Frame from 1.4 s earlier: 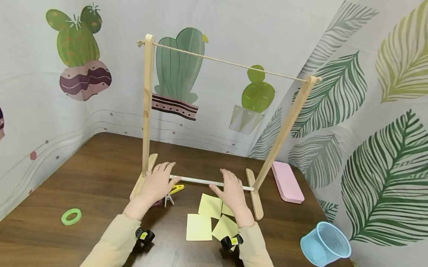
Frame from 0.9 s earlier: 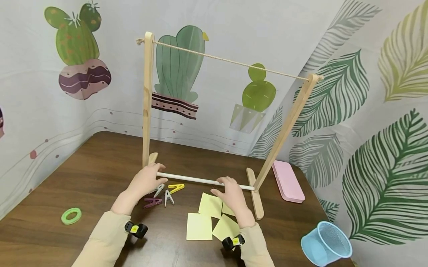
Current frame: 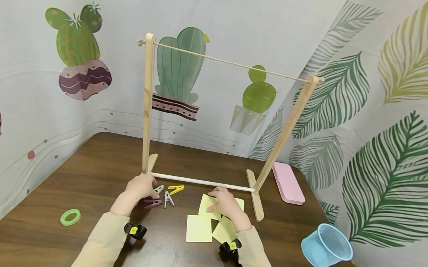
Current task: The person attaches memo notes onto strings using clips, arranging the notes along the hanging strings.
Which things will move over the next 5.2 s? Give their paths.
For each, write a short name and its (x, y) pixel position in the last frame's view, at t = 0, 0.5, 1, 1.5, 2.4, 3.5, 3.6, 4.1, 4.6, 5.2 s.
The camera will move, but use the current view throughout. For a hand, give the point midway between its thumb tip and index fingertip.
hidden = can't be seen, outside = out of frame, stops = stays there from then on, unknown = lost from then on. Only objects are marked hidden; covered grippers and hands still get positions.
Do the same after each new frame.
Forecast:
gray clothespin: (159, 189) (159, 189) (159, 189) (159, 189) (167, 178) (169, 166) (168, 163) (167, 132) (167, 89) (170, 32)
yellow memo note: (209, 207) (208, 206) (208, 205) (208, 205) (208, 200) (207, 193) (206, 190) (196, 165) (185, 122) (174, 81)
left hand: (157, 192) (156, 195) (155, 196) (154, 193) (167, 175) (168, 165) (168, 160) (169, 130) (170, 85) (174, 24)
right hand: (208, 203) (208, 203) (207, 199) (207, 196) (211, 190) (212, 184) (211, 181) (203, 157) (195, 118) (185, 78)

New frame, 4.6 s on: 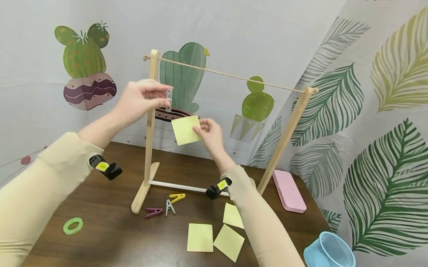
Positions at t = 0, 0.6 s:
gray clothespin: (169, 99) (173, 49)
yellow memo note: (186, 130) (176, 92)
left hand: (172, 95) (176, 41)
right hand: (196, 125) (187, 89)

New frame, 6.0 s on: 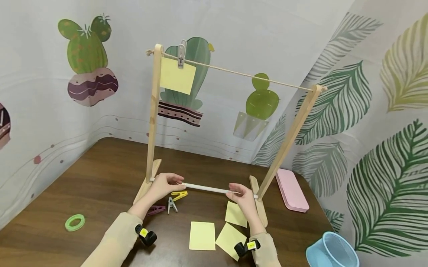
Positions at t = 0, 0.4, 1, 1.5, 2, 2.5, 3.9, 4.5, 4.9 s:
yellow clothespin: (179, 195) (179, 195) (179, 195) (181, 194) (181, 193) (181, 194) (181, 194) (181, 192) (183, 187)
left hand: (184, 184) (183, 188) (180, 190) (180, 194) (180, 196) (179, 197) (178, 198) (180, 194) (181, 189)
right hand: (229, 189) (228, 197) (230, 205) (232, 210) stops

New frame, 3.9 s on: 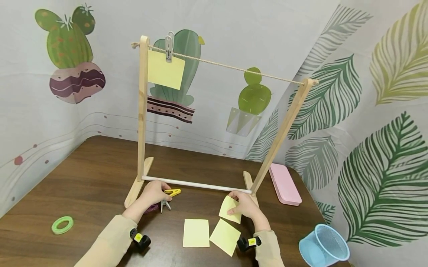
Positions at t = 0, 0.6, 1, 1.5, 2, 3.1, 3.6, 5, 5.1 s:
yellow clothespin: (173, 192) (173, 190) (175, 185) (176, 182) (176, 179) (173, 177) (175, 177) (191, 136) (193, 129)
yellow memo note: (229, 210) (230, 210) (229, 210) (229, 210) (229, 210) (229, 209) (228, 208) (214, 173) (212, 168)
left hand: (171, 197) (173, 192) (174, 187) (175, 181) (174, 179) (173, 173) (174, 173) (194, 136) (196, 131)
right hand: (228, 207) (228, 207) (228, 206) (228, 207) (228, 206) (228, 204) (228, 203) (219, 165) (217, 160)

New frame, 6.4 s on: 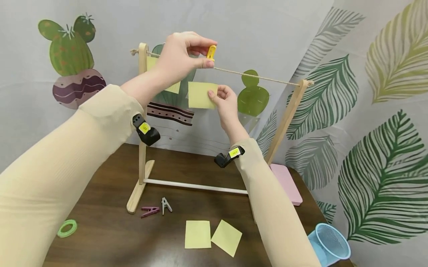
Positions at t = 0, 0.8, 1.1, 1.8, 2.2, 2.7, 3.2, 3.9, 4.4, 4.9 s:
yellow clothespin: (211, 53) (202, 51) (204, 55) (203, 62) stops
yellow memo note: (203, 95) (202, 83) stops
left hand: (217, 53) (208, 39) (209, 42) (209, 50) (208, 51) (207, 50) (202, 49) (189, 101) (176, 130) (168, 154)
right hand: (211, 90) (211, 77) (210, 78) (210, 77) (210, 77) (210, 78) (211, 83) (213, 111) (211, 142) (213, 167)

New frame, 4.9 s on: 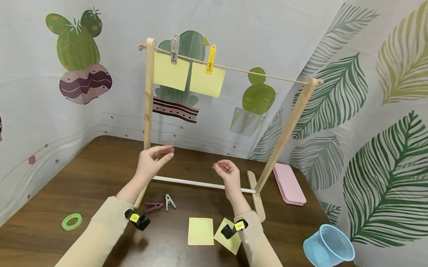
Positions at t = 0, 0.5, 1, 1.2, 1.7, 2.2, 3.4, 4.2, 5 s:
yellow memo note: (201, 231) (201, 231) (201, 231) (201, 231) (201, 231) (201, 230) (199, 223) (199, 214) (199, 213)
left hand: (172, 151) (172, 166) (172, 175) (172, 178) (173, 191) (174, 203) (175, 203) stops
right hand: (217, 165) (210, 178) (206, 185) (204, 189) (198, 201) (193, 213) (194, 210) (197, 203) (202, 209)

